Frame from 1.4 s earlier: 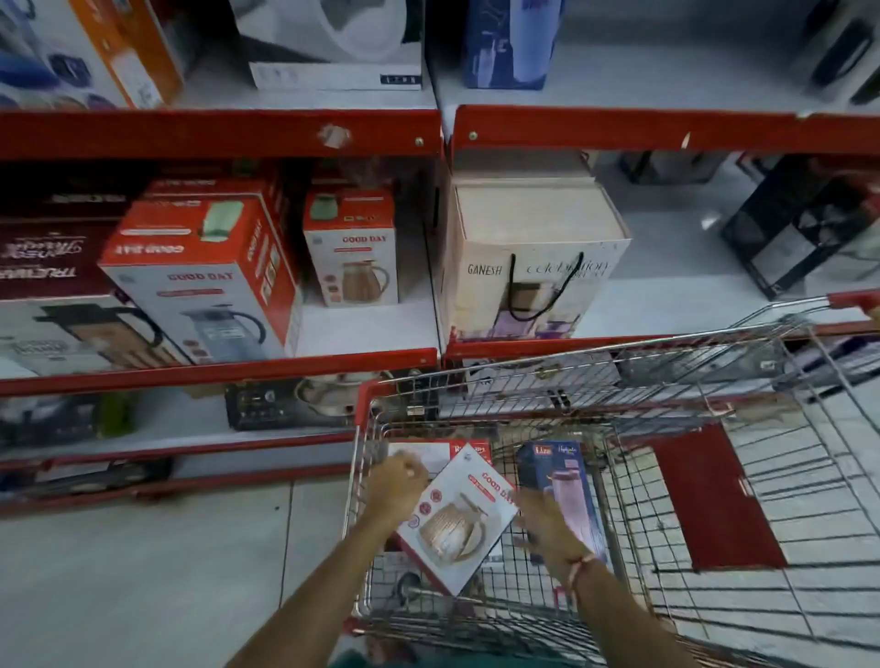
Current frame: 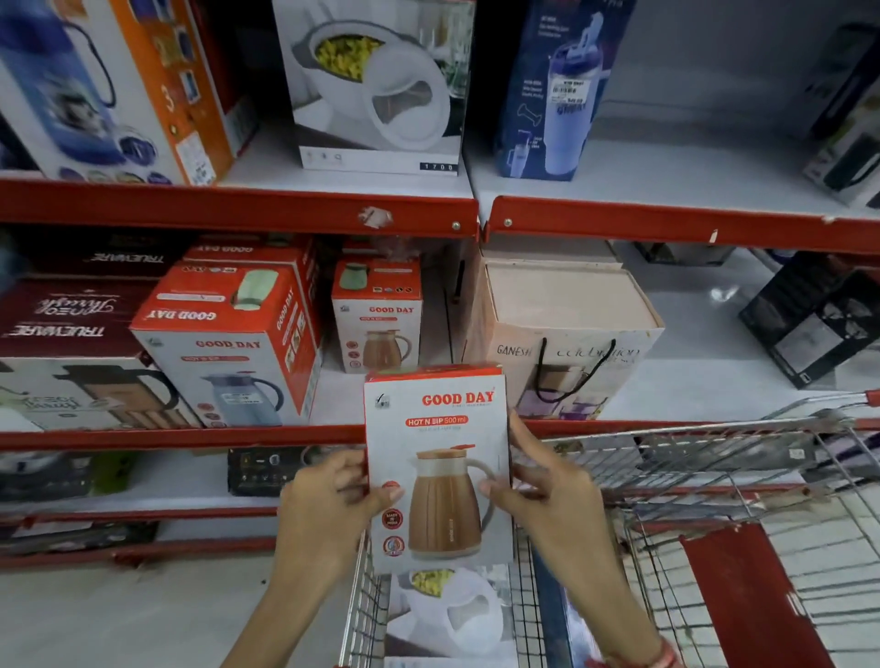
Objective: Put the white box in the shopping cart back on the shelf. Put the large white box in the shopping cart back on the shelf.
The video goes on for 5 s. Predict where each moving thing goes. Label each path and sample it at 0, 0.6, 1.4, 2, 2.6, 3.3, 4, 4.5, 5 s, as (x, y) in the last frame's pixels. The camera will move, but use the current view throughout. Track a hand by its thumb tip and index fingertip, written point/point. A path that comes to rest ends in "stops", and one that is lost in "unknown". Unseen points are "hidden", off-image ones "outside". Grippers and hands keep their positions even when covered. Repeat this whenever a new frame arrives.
small white and red Good Day jug box: (439, 468) (381, 360) (384, 365) (374, 356) stops
large white Rishabh casserole box: (450, 614) (450, 614) (450, 614) (452, 553) (465, 563) (515, 540) (463, 280) (390, 71) (376, 107)
left hand: (402, 494)/(391, 466) (346, 399)/(324, 382) (342, 409)/(327, 389) (409, 515)/(403, 515) (420, 611)/(405, 598) (409, 581)/(390, 548) (354, 376)/(319, 324) (295, 135)/(257, 104) (300, 151)/(265, 124)
right hand: (480, 486)/(504, 405) (397, 392)/(426, 378) (423, 418)/(429, 382) (477, 535)/(476, 521) (494, 603)/(498, 587) (606, 583)/(596, 528) (595, 363)/(636, 298) (502, 129)/(516, 78) (471, 146)/(476, 111)

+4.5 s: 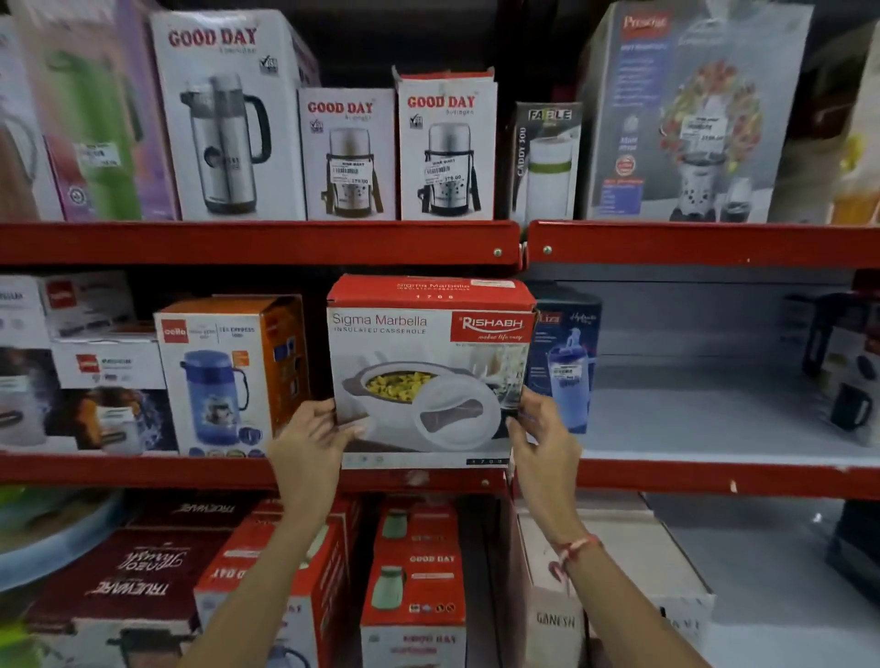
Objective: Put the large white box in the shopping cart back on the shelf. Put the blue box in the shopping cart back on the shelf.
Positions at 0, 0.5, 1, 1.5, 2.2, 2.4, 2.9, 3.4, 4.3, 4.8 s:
large white Rishabh casserole box: (430, 375) (419, 384) (404, 398) stops
blue Liza tumbler box: outside outside outside outside outside outside outside outside (629, 396) (594, 380)
left hand: (362, 433)/(339, 414) (362, 432)/(340, 413) (419, 512)/(419, 498) outside outside outside outside outside (584, 438)/(557, 397) (561, 417)/(539, 383)
right hand: (511, 422)/(516, 390) (491, 424)/(493, 399) (529, 525)/(520, 504) outside outside outside outside outside (658, 430)/(666, 386) (622, 414)/(624, 379)

